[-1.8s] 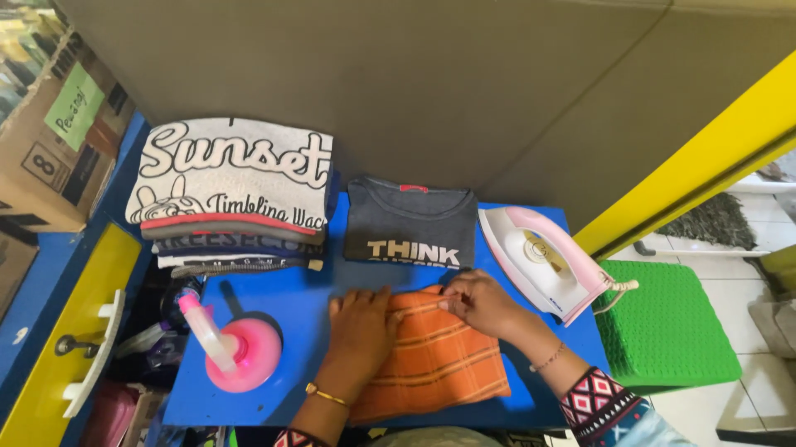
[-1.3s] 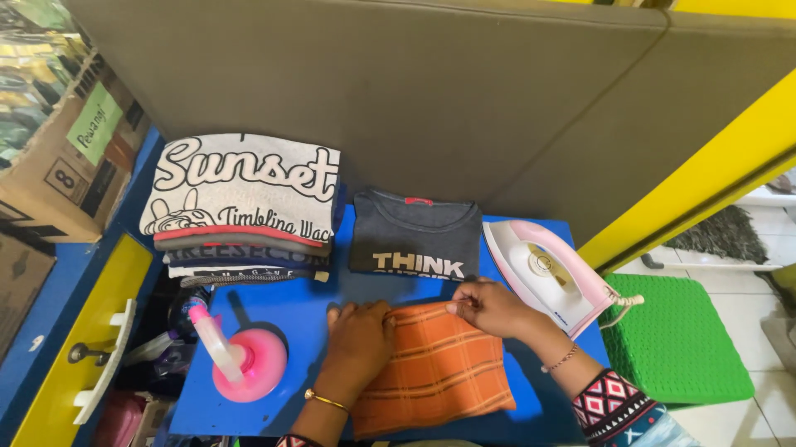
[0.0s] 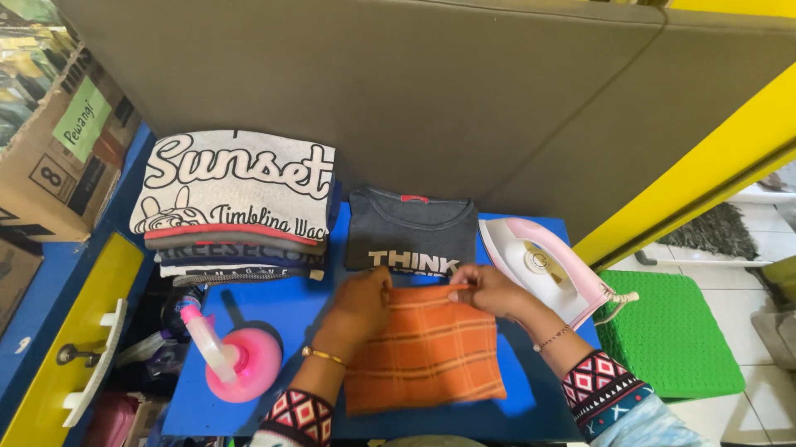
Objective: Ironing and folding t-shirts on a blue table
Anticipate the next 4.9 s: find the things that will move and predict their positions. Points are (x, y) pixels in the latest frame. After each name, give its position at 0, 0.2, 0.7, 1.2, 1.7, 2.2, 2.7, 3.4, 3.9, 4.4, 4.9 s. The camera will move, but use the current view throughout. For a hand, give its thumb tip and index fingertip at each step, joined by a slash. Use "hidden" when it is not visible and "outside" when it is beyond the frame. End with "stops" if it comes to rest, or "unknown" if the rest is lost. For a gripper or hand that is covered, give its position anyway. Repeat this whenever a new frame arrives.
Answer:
pink and white iron: (544, 271) (544, 271) (544, 271) (544, 271) (540, 270) (483, 298) (477, 338) (478, 337) (459, 334) (459, 367) (475, 318)
left hand: (387, 297)/(388, 293) (391, 301)/(397, 282) (421, 332)/(415, 300) (451, 356)/(435, 314) (450, 352)/(437, 313) (440, 351)/(417, 304) (428, 344)/(392, 297) (373, 321)/(332, 293) (320, 311)/(292, 283) (361, 312)/(328, 272) (427, 339)/(408, 298)
right hand: (448, 300)/(450, 290) (449, 303)/(445, 280) (429, 336)/(447, 291) (517, 256)/(524, 224) (531, 242)/(540, 229) (479, 282)/(472, 246) (456, 321)/(446, 290) (460, 319)/(453, 288) (443, 319)/(432, 290) (455, 369)/(440, 337) (461, 298)/(458, 267)

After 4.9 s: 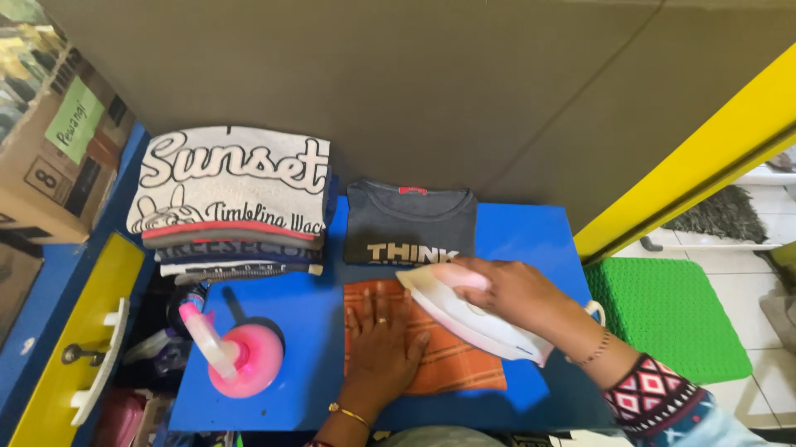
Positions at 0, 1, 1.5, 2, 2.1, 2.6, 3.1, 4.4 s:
orange striped polo shirt: (422, 337) (422, 337) (421, 338) (422, 336) (429, 330) (417, 312) (398, 325) (419, 321)
pink and white iron: (473, 312) (522, 274) (530, 271) stops
left hand: (426, 334)/(406, 293) (424, 337)/(407, 299) (425, 337)/(408, 301) (424, 335)/(407, 298) (425, 328)/(410, 292) (345, 306)/(382, 283) (355, 312)/(325, 282) (359, 299)/(353, 293)
right hand: (458, 292)/(454, 261) (513, 250)/(512, 221) (464, 324)/(481, 307) (461, 312)/(476, 284) (471, 309)/(475, 281) (400, 337)/(404, 299) (447, 307)/(461, 269) (477, 298)/(484, 285)

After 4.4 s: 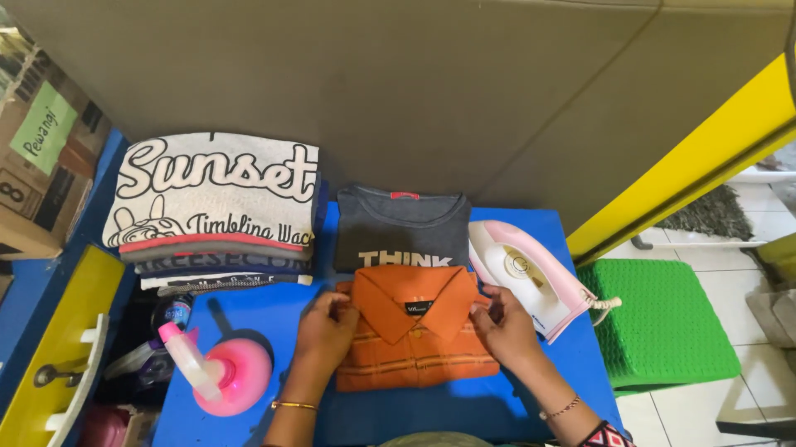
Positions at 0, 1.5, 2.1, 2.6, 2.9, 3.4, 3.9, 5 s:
pink and white iron: (527, 276) (527, 276) (527, 276) (527, 276) (527, 276) (526, 280) (533, 270) (413, 309)
left hand: (354, 307)/(348, 301) (348, 322)/(340, 308) (349, 311)/(346, 304) (352, 301)/(350, 298) (403, 323)/(377, 285) (350, 325)/(342, 301) (354, 338)/(348, 304) (336, 329)/(328, 307)
right hand: (475, 306)/(481, 292) (377, 291)/(376, 265) (366, 281)/(368, 263) (462, 282)/(463, 261) (420, 316)/(427, 278) (503, 251)/(515, 225) (529, 255)/(533, 227) (396, 299)/(386, 271)

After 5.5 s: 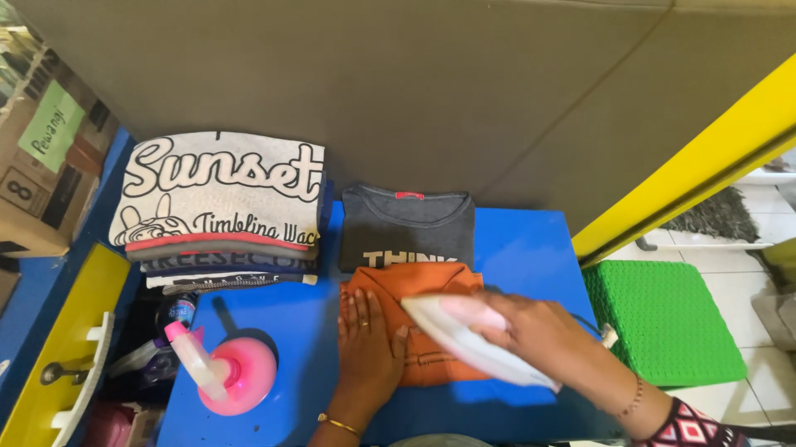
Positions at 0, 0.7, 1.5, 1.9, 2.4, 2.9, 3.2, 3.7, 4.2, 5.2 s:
orange striped polo shirt: (415, 325) (415, 325) (415, 325) (415, 325) (415, 325) (415, 325) (417, 330) (420, 332) (436, 253) (415, 228)
pink and white iron: (480, 339) (443, 329) (461, 360) (446, 311) (532, 292) (536, 301) (549, 299) stops
left hand: (401, 326)/(371, 291) (386, 334)/(341, 300) (392, 340)/(350, 300) (409, 336)/(378, 294) (413, 337)/(388, 297) (374, 327)/(347, 288) (351, 336)/(329, 296) (364, 329)/(355, 292) (362, 268)/(372, 253) (374, 233)/(369, 211)
right hand: (484, 330)/(472, 296) (447, 317)/(436, 284) (459, 353)/(449, 317) (444, 297)/(442, 264) (525, 266)/(534, 241) (525, 277)/(527, 244) (464, 342)/(476, 305) (461, 332)/(459, 299) (485, 273)/(491, 237) (452, 243)/(456, 215)

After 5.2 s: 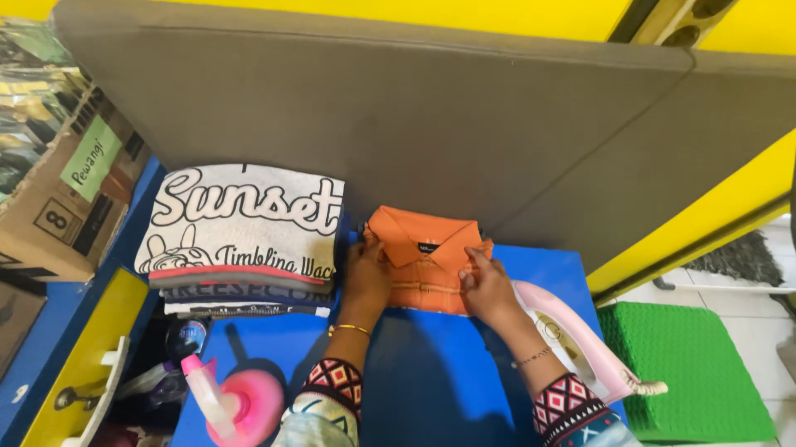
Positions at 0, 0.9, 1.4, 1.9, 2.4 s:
left hand: (385, 264)/(381, 242) (412, 271)/(401, 254) (409, 270)/(396, 253) stops
right hand: (464, 279)/(469, 251) (425, 282)/(425, 257) stops

